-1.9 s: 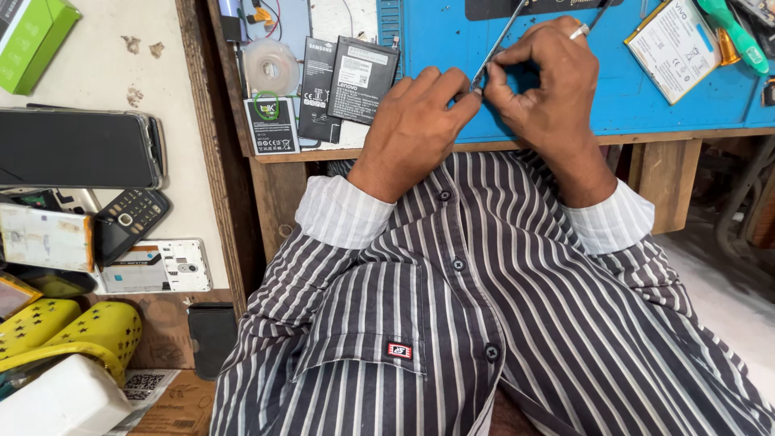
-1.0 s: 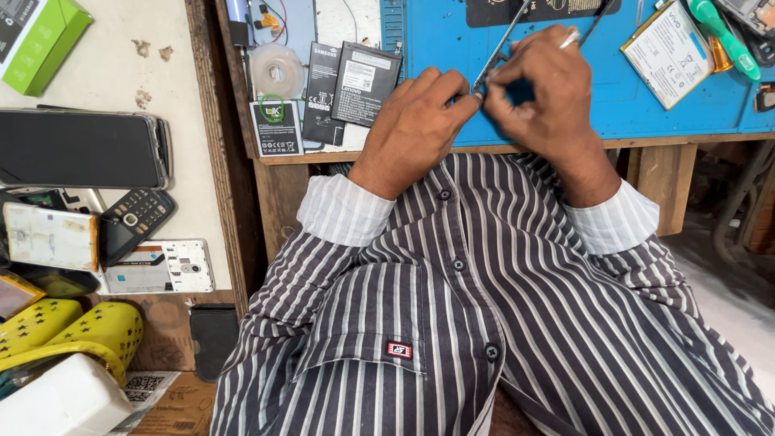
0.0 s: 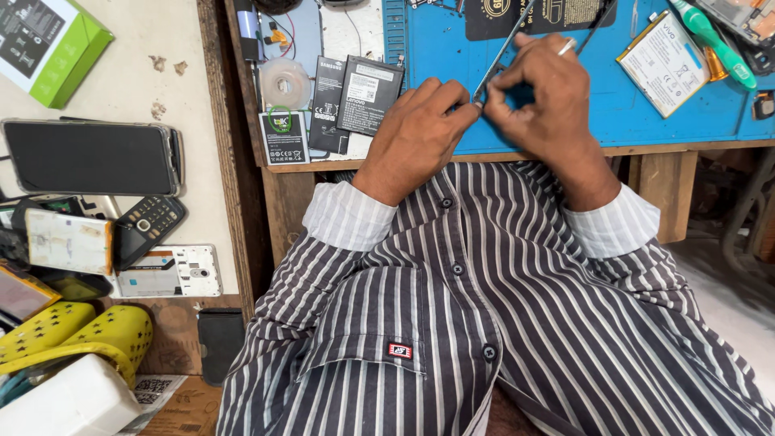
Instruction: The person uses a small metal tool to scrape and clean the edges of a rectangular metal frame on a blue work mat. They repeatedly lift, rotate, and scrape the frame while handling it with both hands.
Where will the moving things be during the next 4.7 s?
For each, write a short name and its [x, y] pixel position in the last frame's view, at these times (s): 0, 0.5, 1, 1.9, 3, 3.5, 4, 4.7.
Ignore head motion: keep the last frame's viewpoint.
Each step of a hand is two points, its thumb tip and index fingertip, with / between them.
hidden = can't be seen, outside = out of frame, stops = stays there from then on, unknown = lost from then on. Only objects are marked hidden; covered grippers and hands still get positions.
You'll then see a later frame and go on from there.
black rectangular phone frame: [545, 34] [547, 30] [580, 22] [543, 40] [551, 32] [547, 32] stops
left hand: [466, 123]/[473, 111] [470, 119]/[478, 109] [498, 105]/[492, 86] [490, 65]/[466, 61] [494, 27]/[472, 30] [493, 70]/[468, 44] [484, 47]/[465, 44] [479, 80]/[468, 57]
right hand: [494, 82]/[509, 87] [505, 67]/[517, 72] [542, 42]/[560, 35] [555, 73]/[565, 58] [543, 90]/[555, 83] [540, 95]/[553, 85] stops

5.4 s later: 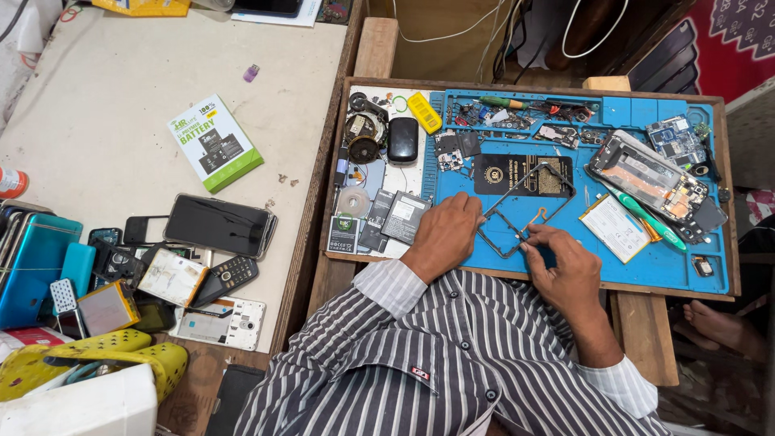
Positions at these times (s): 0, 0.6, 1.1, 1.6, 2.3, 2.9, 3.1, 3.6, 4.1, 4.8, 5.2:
left hand: [483, 219]/[473, 215] [474, 238]/[483, 222] [472, 233]/[478, 223] [475, 231]/[481, 220] [473, 228]/[478, 222] [469, 230]/[476, 224] [468, 229]/[477, 220] [469, 227]/[480, 218] [471, 227]/[470, 225] [474, 222]/[473, 219] [475, 220]/[474, 216]
right hand: [527, 244]/[533, 239] [527, 244]/[534, 238] [527, 246]/[533, 240] [528, 245]/[534, 239] [526, 246]/[532, 240] [526, 245]/[532, 239] [525, 245]/[532, 240] [525, 245]/[531, 239] [525, 245]/[531, 239] [521, 245]/[529, 239] [507, 258]/[512, 251]

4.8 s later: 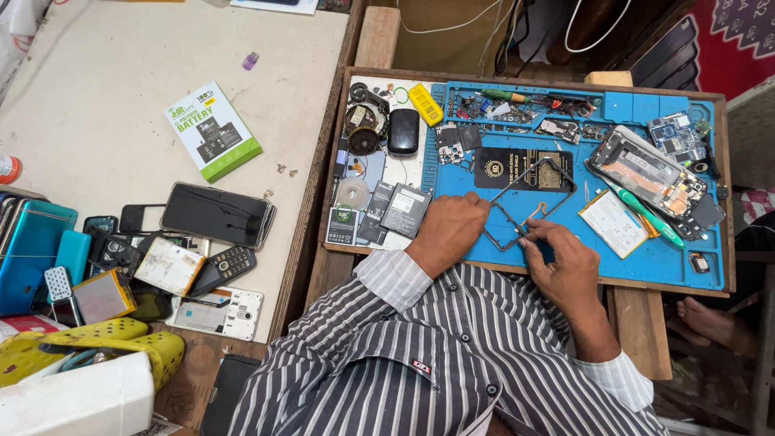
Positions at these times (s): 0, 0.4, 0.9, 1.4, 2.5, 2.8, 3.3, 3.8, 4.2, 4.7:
right hand: [523, 239]/[532, 234] [509, 252]/[514, 246] [509, 256]/[506, 234] [511, 253]/[516, 246] [508, 251]/[517, 246] [512, 252]/[523, 248] [518, 255]/[528, 249] [500, 263]/[503, 251] [498, 265]/[492, 239] [495, 260]/[491, 239]

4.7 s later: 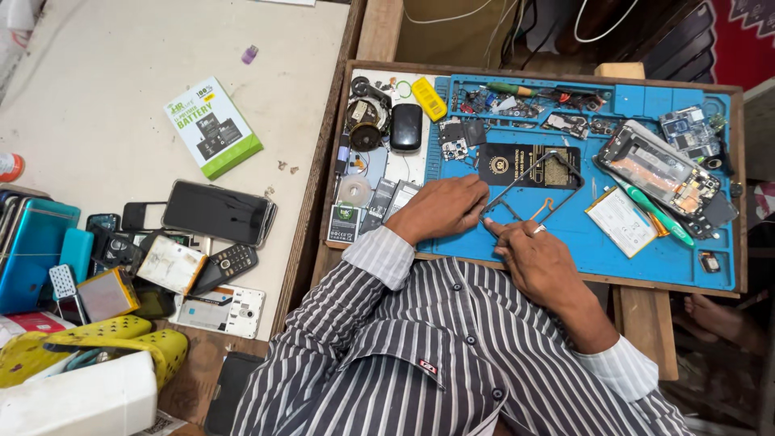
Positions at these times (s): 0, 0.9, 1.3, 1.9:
left hand: [481, 210]/[477, 201] [465, 183]/[450, 184] [480, 194]/[462, 189] [502, 240]/[500, 214]
right hand: [497, 252]/[493, 231] [502, 245]/[514, 240] [527, 232]/[539, 231] [548, 218]/[556, 204]

